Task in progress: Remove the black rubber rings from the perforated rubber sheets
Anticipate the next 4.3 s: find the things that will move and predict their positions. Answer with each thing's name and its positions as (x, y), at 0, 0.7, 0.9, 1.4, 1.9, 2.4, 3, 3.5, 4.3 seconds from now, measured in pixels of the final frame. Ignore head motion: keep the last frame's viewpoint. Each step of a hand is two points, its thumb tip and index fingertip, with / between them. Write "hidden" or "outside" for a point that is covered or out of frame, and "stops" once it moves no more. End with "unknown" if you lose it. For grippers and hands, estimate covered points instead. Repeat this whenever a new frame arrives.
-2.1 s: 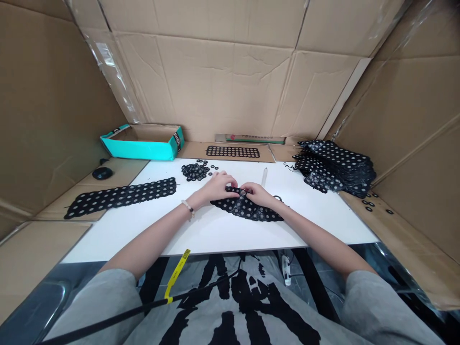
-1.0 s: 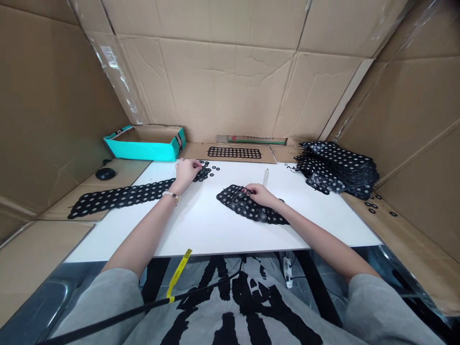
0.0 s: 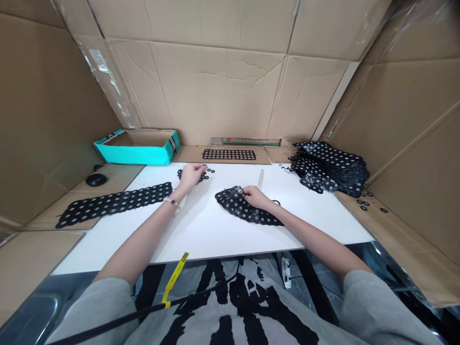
left hand: (206, 168)/(207, 173) (232, 190)/(237, 184) (237, 191)/(238, 189) (226, 186)/(227, 186) (219, 183)/(218, 179) (195, 167)/(194, 168) (223, 190)/(221, 186) (224, 193)/(223, 188) (194, 171)/(192, 170)
right hand: (246, 197)/(243, 201) (248, 198)/(242, 201) (250, 196)/(242, 198) (227, 187)/(231, 192) (228, 190)/(226, 194) (225, 194)/(228, 200) (227, 191)/(222, 193) (227, 190)/(222, 191) (227, 193)/(230, 199)

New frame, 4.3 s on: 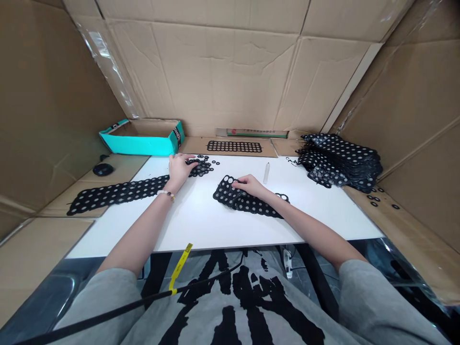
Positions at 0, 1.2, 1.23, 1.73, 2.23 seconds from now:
left hand: (199, 161)/(196, 160) (199, 160)/(196, 155) (203, 162)/(201, 156) (227, 178)/(226, 177) (199, 161)/(199, 155)

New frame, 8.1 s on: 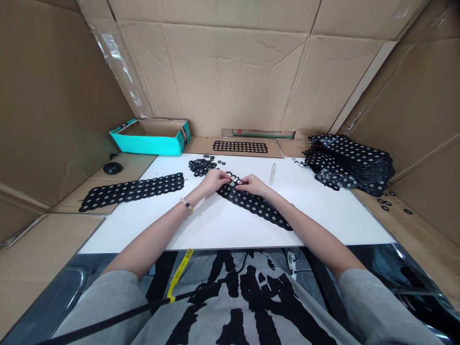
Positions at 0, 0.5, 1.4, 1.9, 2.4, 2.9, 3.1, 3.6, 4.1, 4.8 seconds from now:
left hand: (228, 179)/(230, 180) (209, 164)/(208, 162) (238, 187)/(238, 185) (231, 179)/(232, 179) (198, 161)/(200, 159) (236, 189)/(233, 185) (235, 182)/(232, 184) (202, 161)/(204, 158) (240, 190)/(239, 185) (202, 161)/(205, 160)

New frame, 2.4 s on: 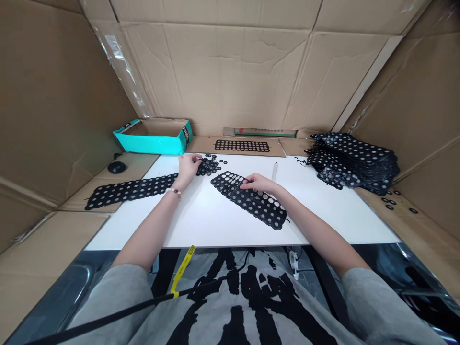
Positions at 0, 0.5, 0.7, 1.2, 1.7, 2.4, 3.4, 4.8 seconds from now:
black perforated rubber sheet: (248, 199) (253, 202) (251, 200) (248, 198) (252, 202) (245, 198) (242, 196) (240, 192)
left hand: (200, 160)/(202, 158) (238, 187)/(234, 184) (236, 180)/(234, 182) (204, 160)/(206, 157) (241, 188)/(241, 184) (204, 160)/(206, 159) (219, 162)/(217, 162) (218, 162)/(219, 165)

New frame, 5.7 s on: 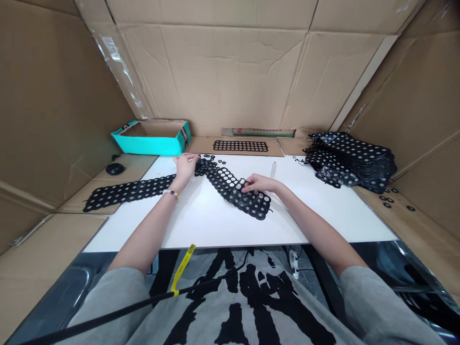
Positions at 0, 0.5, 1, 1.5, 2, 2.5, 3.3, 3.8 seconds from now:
black perforated rubber sheet: (235, 191) (240, 193) (238, 191) (234, 187) (230, 184) (233, 187) (231, 183) (231, 182)
left hand: (197, 155)/(199, 158) (232, 175)/(232, 169) (237, 180)/(236, 178) (228, 169)/(228, 170) (203, 158)/(204, 155) (235, 176)/(235, 177) (225, 172)/(225, 167) (234, 175)/(233, 177)
right hand: (242, 192)/(248, 192) (240, 185)/(246, 187) (238, 184)/(239, 185) (237, 184)/(241, 186) (236, 183)/(239, 185) (238, 184)/(240, 184) (237, 181)/(238, 183) (238, 180)/(241, 182)

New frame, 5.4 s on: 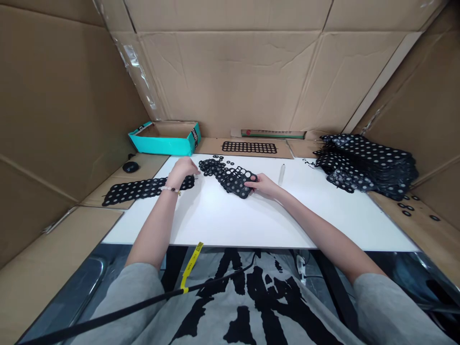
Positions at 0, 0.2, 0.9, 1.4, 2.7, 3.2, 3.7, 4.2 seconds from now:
black perforated rubber sheet: (232, 180) (232, 179) (236, 183) (231, 179) (238, 181) (234, 178) (238, 177) (242, 181)
left hand: (201, 170)/(197, 167) (208, 163)/(207, 160) (240, 173)/(239, 174) (215, 159)/(213, 156) (230, 161)/(232, 162) (213, 158)/(213, 156) (245, 183)/(244, 179) (248, 178)/(248, 177)
right hand: (244, 185)/(253, 186) (244, 185)/(253, 186) (245, 184)/(248, 188) (244, 185)/(243, 183) (252, 179)/(253, 182) (249, 175)/(249, 177) (245, 181)/(248, 176) (256, 181)/(257, 177)

